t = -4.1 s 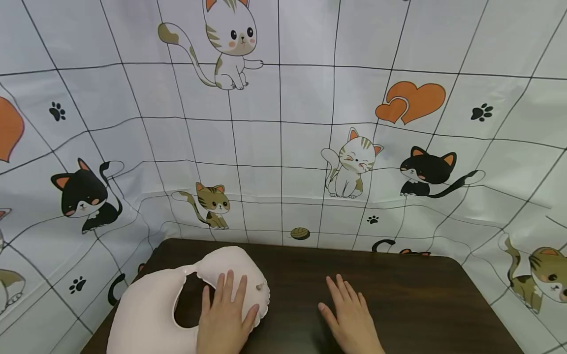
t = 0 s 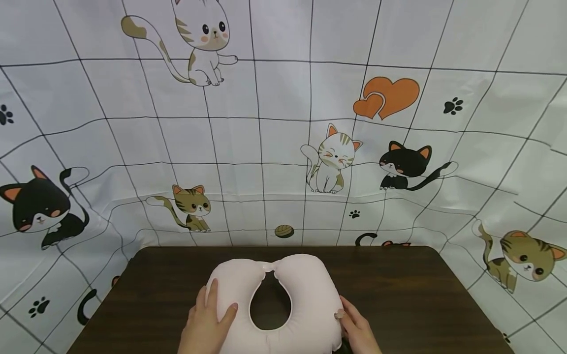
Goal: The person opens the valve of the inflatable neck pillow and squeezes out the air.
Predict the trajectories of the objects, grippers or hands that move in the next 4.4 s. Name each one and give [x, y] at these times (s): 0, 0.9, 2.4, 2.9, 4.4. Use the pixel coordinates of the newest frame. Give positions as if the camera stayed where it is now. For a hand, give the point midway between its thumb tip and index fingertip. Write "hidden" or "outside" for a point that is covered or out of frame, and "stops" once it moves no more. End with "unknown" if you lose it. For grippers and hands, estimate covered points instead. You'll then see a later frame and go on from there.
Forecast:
pale pink inflatable neck pillow: [270, 331] [283, 328] [287, 326] stops
left hand: [223, 292] [237, 287] [253, 296] stops
right hand: [333, 302] [345, 299] [345, 308] [348, 298] [352, 292]

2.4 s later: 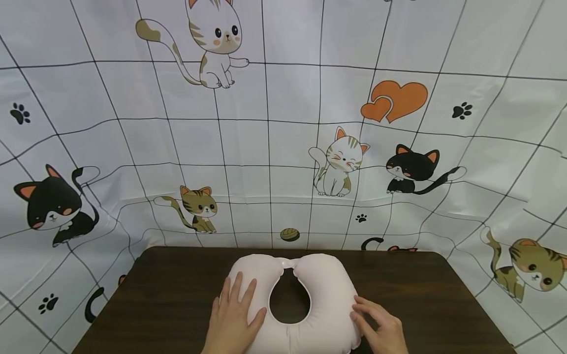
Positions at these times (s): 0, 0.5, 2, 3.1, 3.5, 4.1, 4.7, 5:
left hand: [257, 294] [257, 293] [256, 292] [258, 253] [262, 252] [262, 259] [258, 255] [253, 252]
right hand: [349, 310] [352, 300] [357, 294] [317, 260] [309, 258] [306, 263] [308, 262] [312, 258]

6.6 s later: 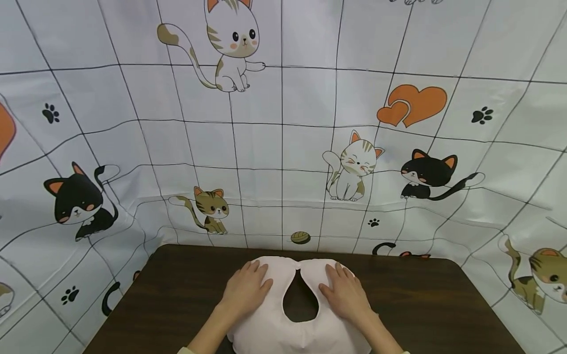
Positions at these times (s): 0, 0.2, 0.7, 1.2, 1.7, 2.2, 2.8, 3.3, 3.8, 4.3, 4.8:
right hand: [320, 274] [322, 271] [326, 274] [324, 282] [323, 284] [328, 282] [324, 290] [322, 292] [325, 292] [328, 296] [326, 303]

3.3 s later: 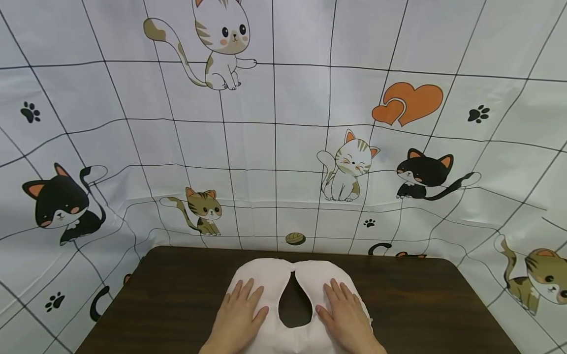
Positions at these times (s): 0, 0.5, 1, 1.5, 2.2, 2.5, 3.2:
left hand: [263, 297] [261, 300] [261, 303] [260, 311] [260, 313] [259, 313] [257, 322]
right hand: [317, 294] [320, 294] [322, 299] [321, 306] [320, 309] [322, 309] [323, 316]

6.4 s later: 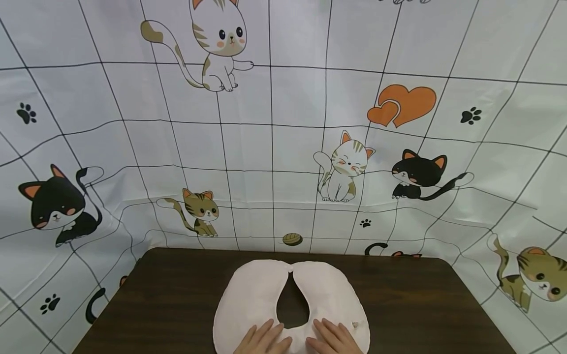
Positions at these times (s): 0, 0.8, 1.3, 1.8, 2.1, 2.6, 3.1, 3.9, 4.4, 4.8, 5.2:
left hand: outside outside [284, 313] [274, 269] [277, 267] [276, 270] [276, 270] [267, 279] [268, 285] [266, 286] [264, 287]

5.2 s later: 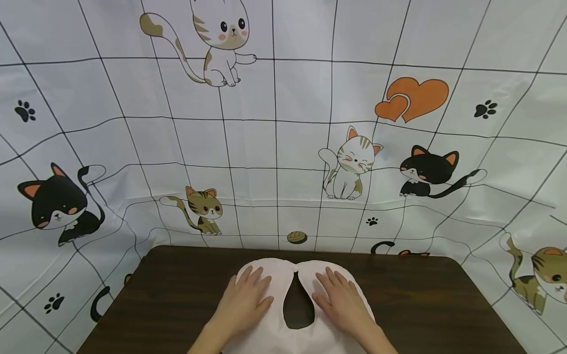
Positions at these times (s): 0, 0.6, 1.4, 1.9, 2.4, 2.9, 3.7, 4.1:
left hand: [268, 287] [267, 296] [261, 296] [262, 304] [262, 310] [253, 305] [258, 320] [259, 324]
right hand: [312, 284] [312, 293] [318, 291] [319, 297] [318, 302] [322, 299] [320, 312] [318, 316]

